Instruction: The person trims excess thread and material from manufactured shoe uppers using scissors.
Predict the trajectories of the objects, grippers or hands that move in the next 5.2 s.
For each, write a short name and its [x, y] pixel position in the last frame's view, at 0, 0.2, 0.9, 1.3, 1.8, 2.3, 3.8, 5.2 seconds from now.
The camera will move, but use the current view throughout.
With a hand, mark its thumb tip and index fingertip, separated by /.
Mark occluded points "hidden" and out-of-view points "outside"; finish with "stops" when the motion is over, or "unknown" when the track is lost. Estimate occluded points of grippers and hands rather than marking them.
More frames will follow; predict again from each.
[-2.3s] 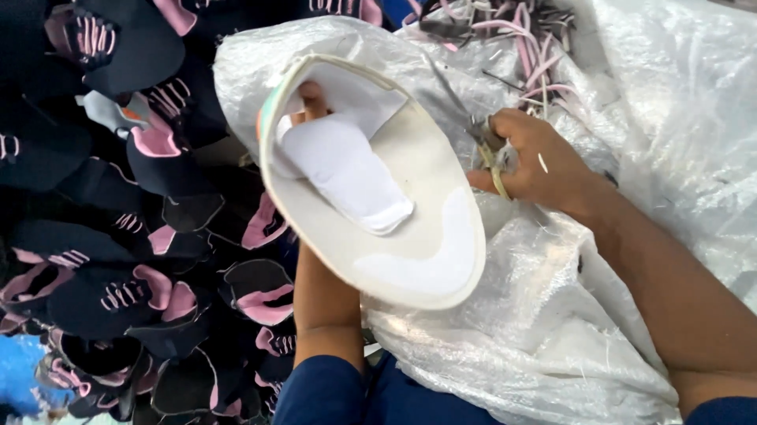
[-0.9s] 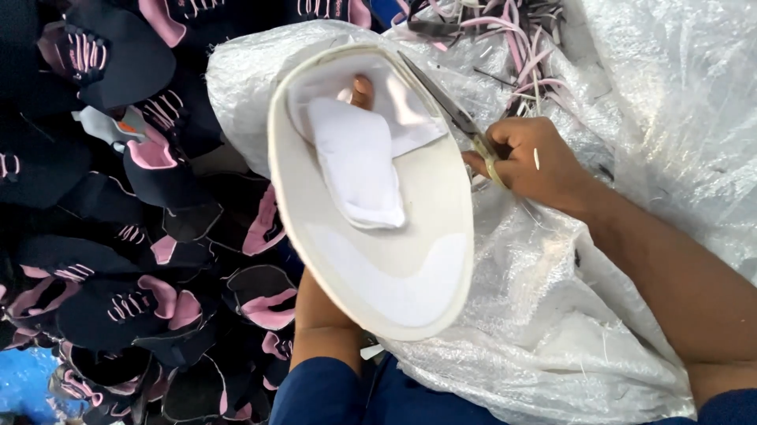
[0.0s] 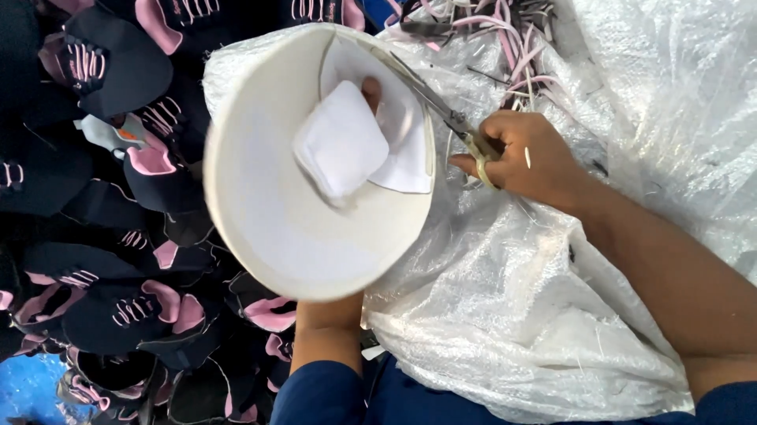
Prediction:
metal scissors with brass-coloured handles: [458, 124] [464, 120] [470, 113] [471, 109] [472, 102] [467, 108] [488, 91] [497, 80]
white and mint shoe upper with orange stripes: [319, 163] [359, 163] [368, 127] [292, 105] [313, 89] [314, 87] [384, 70] outside
left hand: [341, 197]/[355, 196] [340, 195]/[356, 197] [373, 125]/[394, 139] [385, 94]/[409, 116] [369, 135]/[393, 109] [376, 129]/[421, 110] [390, 89]/[389, 75] outside
right hand: [456, 169]/[500, 162] [455, 170]/[490, 147] [457, 164]/[488, 144] [461, 152]/[486, 157] [462, 147]/[493, 150] [458, 154]/[490, 154] [471, 131]/[483, 143] [473, 120]/[493, 140]

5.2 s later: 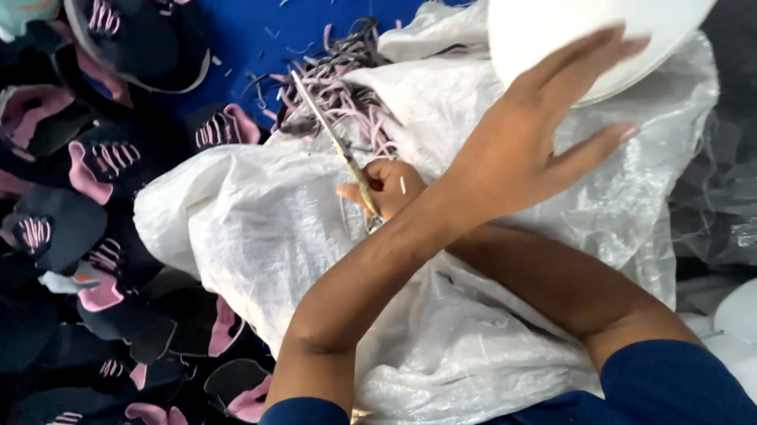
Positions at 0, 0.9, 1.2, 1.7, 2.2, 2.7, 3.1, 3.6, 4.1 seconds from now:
metal scissors with brass-coloured handles: [348, 159] [339, 164] [335, 179] [335, 192] [347, 195] [340, 167] [337, 180] [321, 194] [319, 179]
white and mint shoe upper with orange stripes: [591, 35] [602, 6] [540, 42] [176, 68] [179, 153] [187, 149] [194, 157] [186, 175] [207, 203]
left hand: [626, 135]/[621, 53] [620, 69]/outside [565, 119]/[574, 89] [241, 105]/[250, 106] [225, 162]/[220, 162] [236, 169]/[230, 168] [242, 173]/[232, 173] [219, 188]/[214, 200] [160, 238]/[165, 206]
right hand: [340, 194]/[366, 203] [343, 202]/[370, 205] [346, 207]/[365, 196] [340, 228]/[366, 228] [348, 228]/[367, 236] [340, 199]/[354, 196] [343, 213]/[351, 211] [329, 225]/[338, 223] [330, 218]/[341, 213]

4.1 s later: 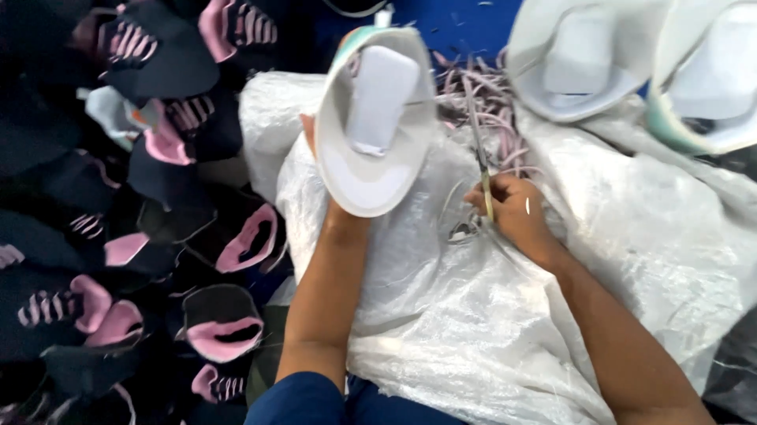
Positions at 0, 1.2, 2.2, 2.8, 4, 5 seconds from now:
metal scissors with brass-coloured handles: [481, 159] [464, 187] [472, 177] [475, 177] [497, 158] [495, 160]
white and mint shoe upper with orange stripes: [375, 118] [416, 100] [412, 85] [416, 95] [409, 94] [418, 102]
left hand: [323, 119]/[342, 95] [392, 126]/[399, 88] [408, 137]/[393, 88] [417, 119]/[401, 100] [402, 122]/[395, 101] [409, 128]/[402, 106]
right hand: [469, 197]/[474, 199] [465, 218]/[489, 215] [467, 212]/[490, 214] [473, 211]/[493, 214] [501, 193]/[522, 185] [500, 197]/[520, 189]

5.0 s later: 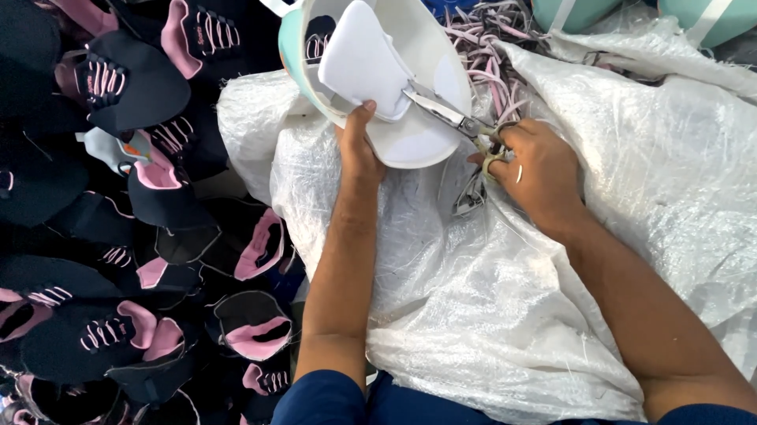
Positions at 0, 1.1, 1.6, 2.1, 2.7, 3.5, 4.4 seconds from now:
metal scissors with brass-coloured handles: [466, 125] [574, 86] [471, 128] [457, 123] [460, 118] [459, 124] [459, 126]
white and mint shoe upper with orange stripes: [376, 77] [471, 80] [355, 53] [377, 51] [381, 56] [374, 56] [370, 55]
left hand: [369, 108]/[364, 84] [397, 95]/[425, 88] [345, 89]/[347, 70] [370, 91]/[370, 71] [391, 108]/[381, 84] [381, 104]/[370, 80] [382, 102]/[371, 80]
right hand: [477, 164]/[497, 152] [514, 139]/[507, 108] [461, 173]/[486, 157] [456, 168]/[478, 157] [461, 162]/[488, 157] [461, 168]/[490, 152] [466, 167]/[493, 155]

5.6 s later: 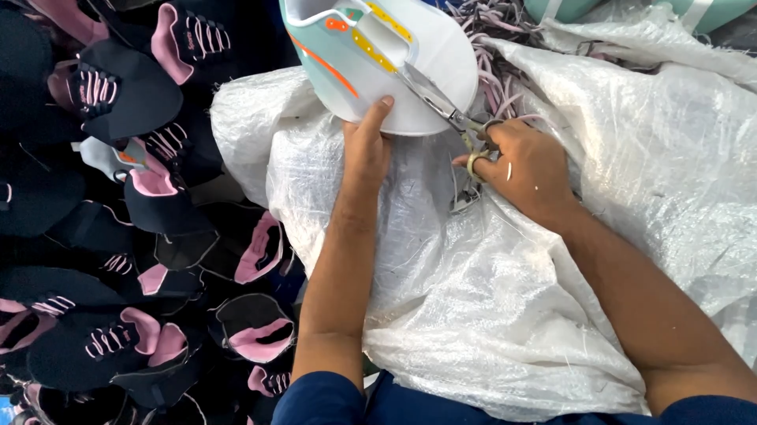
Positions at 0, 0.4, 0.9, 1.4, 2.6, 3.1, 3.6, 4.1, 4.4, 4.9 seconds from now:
metal scissors with brass-coloured handles: [458, 120] [486, 105] [527, 84] [573, 94] [460, 173] [461, 173] [466, 153] [456, 163] [464, 166] [457, 171]
white and mint shoe upper with orange stripes: [378, 53] [377, 54] [401, 61] [488, 77] [392, 122] [369, 106] [401, 129] [340, 98] [389, 104] [374, 93]
left hand: [387, 101]/[375, 75] [384, 102]/[368, 75] [388, 121]/[391, 83] [418, 119]/[389, 82] [360, 163]/[342, 133] [374, 164]/[358, 143] [386, 169]/[379, 128] [365, 147]/[346, 127] [402, 160]/[394, 143] [402, 158]/[390, 145]
right hand: [458, 164]/[489, 145] [470, 144]/[494, 152] [492, 129]/[498, 125] [509, 151]/[508, 121] [470, 221]/[492, 196] [467, 230]/[481, 190] [469, 194]/[498, 192] [464, 220]/[480, 178] [468, 208]/[494, 193] [462, 224]/[486, 195]

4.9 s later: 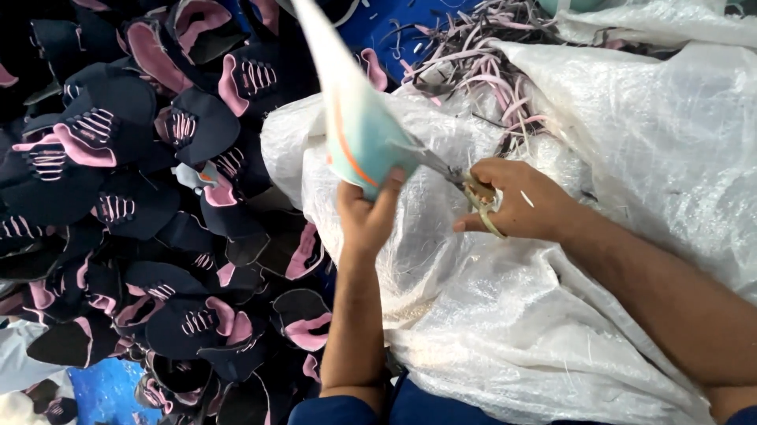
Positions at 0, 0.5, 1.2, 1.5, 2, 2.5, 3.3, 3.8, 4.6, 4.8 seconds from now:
metal scissors with brass-coloured handles: [454, 177] [467, 147] [486, 124] [496, 112] [512, 106] [520, 89] [460, 126] [462, 124] [441, 170] [445, 165]
white and mint shoe upper with orange stripes: [361, 112] [369, 121] [372, 97] [383, 168] [357, 113] [427, 111] [379, 98] [383, 96] [412, 93] [411, 89]
left hand: [390, 172]/[383, 158] [412, 172]/[409, 164] [427, 182]/[416, 157] [407, 193]/[411, 158] [430, 213]/[426, 194] [409, 220]/[434, 202] [365, 178]/[370, 112] [356, 166]/[384, 128] [380, 154]/[404, 141] [383, 152]/[406, 136]
right hand: [459, 231]/[487, 200] [458, 201]/[489, 188] [472, 171]/[490, 174] [478, 169]/[479, 170] [491, 155]/[488, 146] [493, 140]/[493, 145] [459, 173]/[489, 169] [459, 168]/[469, 169] [445, 218]/[475, 207] [448, 213]/[479, 202]

